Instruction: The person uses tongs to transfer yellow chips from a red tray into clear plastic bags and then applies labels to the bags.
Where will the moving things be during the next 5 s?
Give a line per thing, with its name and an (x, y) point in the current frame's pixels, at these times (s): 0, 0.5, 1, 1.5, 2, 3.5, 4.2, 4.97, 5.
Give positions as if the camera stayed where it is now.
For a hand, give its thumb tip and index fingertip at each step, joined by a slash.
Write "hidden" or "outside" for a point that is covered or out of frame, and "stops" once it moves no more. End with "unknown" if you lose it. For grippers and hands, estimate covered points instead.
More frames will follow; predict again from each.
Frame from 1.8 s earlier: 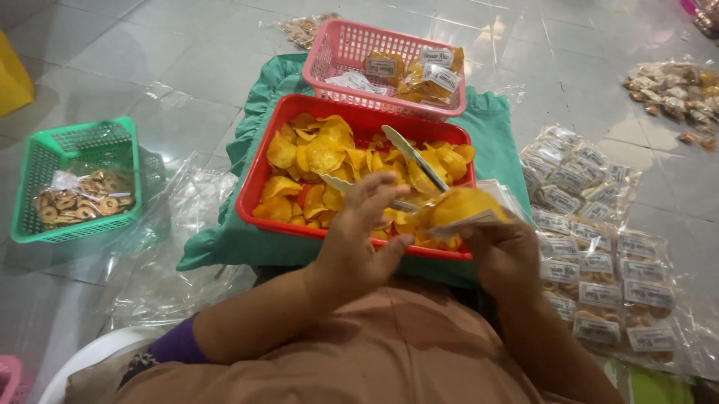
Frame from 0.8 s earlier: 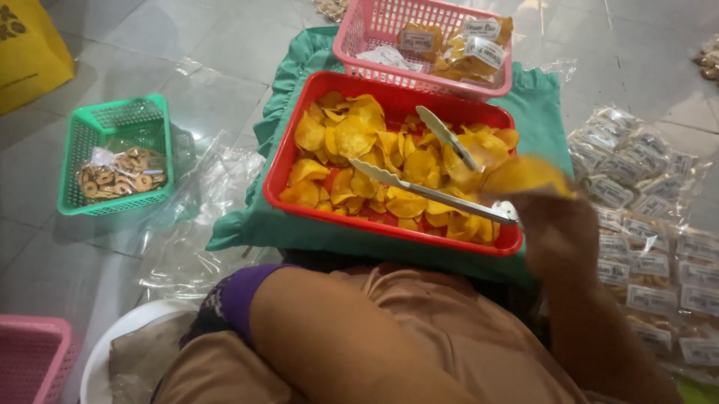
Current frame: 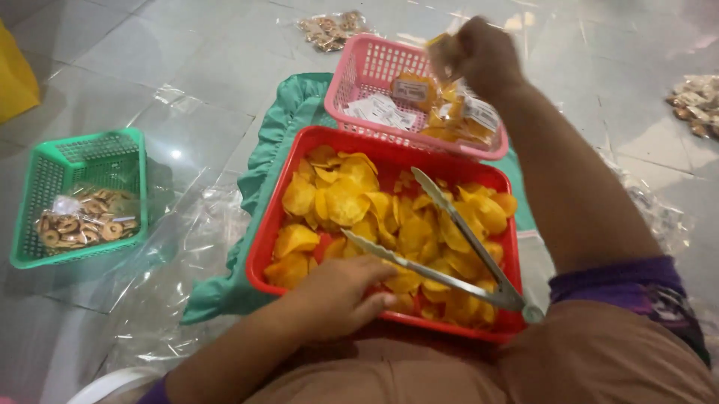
filled labeled bag of yellow chips: (445, 58) (408, 94) (414, 96) stops
small clear plastic bag: hidden hidden hidden hidden hidden (455, 291) (417, 299) (469, 291) (469, 292)
left hand: (384, 300)/(394, 273) (382, 306)/(390, 287) (380, 295)/(388, 273) (375, 265)/(382, 254) (427, 264)/(439, 269) (462, 295)/(459, 291) (424, 295)/(426, 290) (451, 340)/(428, 254) (453, 340)/(431, 252)
right hand: (453, 55)/(462, 46) (424, 96)/(420, 91) (447, 81)/(438, 74) (557, 270)/(545, 244) (531, 294)/(528, 272) (472, 333)/(499, 289) (548, 288)/(562, 255) (562, 320)/(576, 315) (560, 317)/(576, 310)

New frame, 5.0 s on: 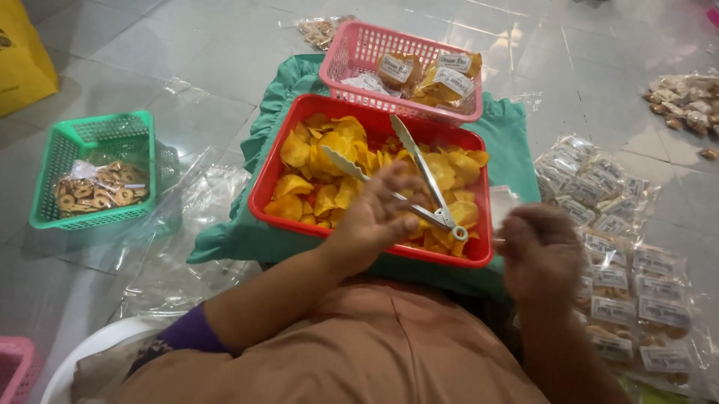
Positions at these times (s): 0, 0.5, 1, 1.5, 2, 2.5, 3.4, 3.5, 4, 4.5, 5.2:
metal tongs: (407, 182) (398, 172) (467, 151) (432, 185) (445, 172) (490, 191) (457, 196) (457, 195) (449, 194) (441, 187) (502, 208)
small clear plastic bag: (433, 189) (356, 141) (303, 148) (324, 160) (327, 153) (324, 155) (320, 155) (319, 155) (323, 147) (361, 170) (367, 175)
large round yellow chip: hidden hidden hidden hidden hidden (402, 145) (375, 159) (375, 160) (372, 159) (391, 173) (393, 181)
left hand: (419, 225)/(403, 162) (323, 111)/(327, 113) (309, 138)/(303, 128) (312, 146)/(308, 140) (310, 142)/(306, 144) (309, 144)/(307, 140) (313, 141)/(311, 140) (312, 139)/(311, 137) (326, 147)/(318, 126) (369, 159)/(353, 147) (338, 151)/(360, 159)
right hand: (513, 220)/(525, 213) (409, 215)/(427, 167) (495, 199)/(505, 168) (467, 221)/(477, 187) (476, 211)/(482, 188) (527, 240)/(535, 207) (493, 237)/(495, 212) (492, 237)/(494, 213) (484, 240)/(484, 216) (473, 229)/(476, 208) (553, 230)/(554, 200)

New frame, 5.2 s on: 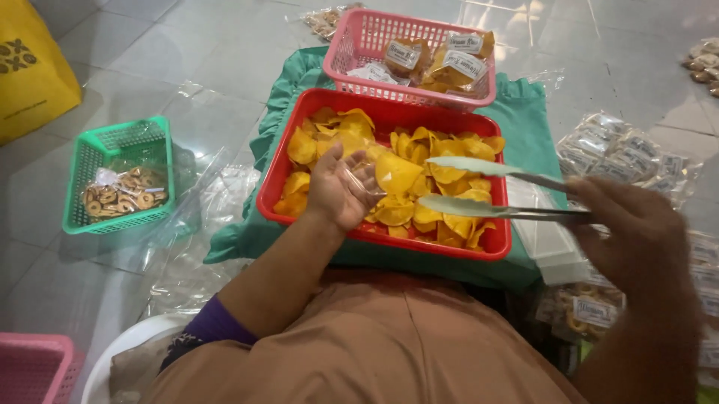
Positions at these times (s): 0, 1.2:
metal tongs: (515, 194) (493, 171)
small clear plastic bag: (368, 168) (334, 147)
large round yellow chip: (395, 173) (388, 139)
left hand: (336, 146)/(360, 151) (341, 149)/(352, 135)
right hand: (572, 216)/(571, 183) (552, 181)/(550, 176)

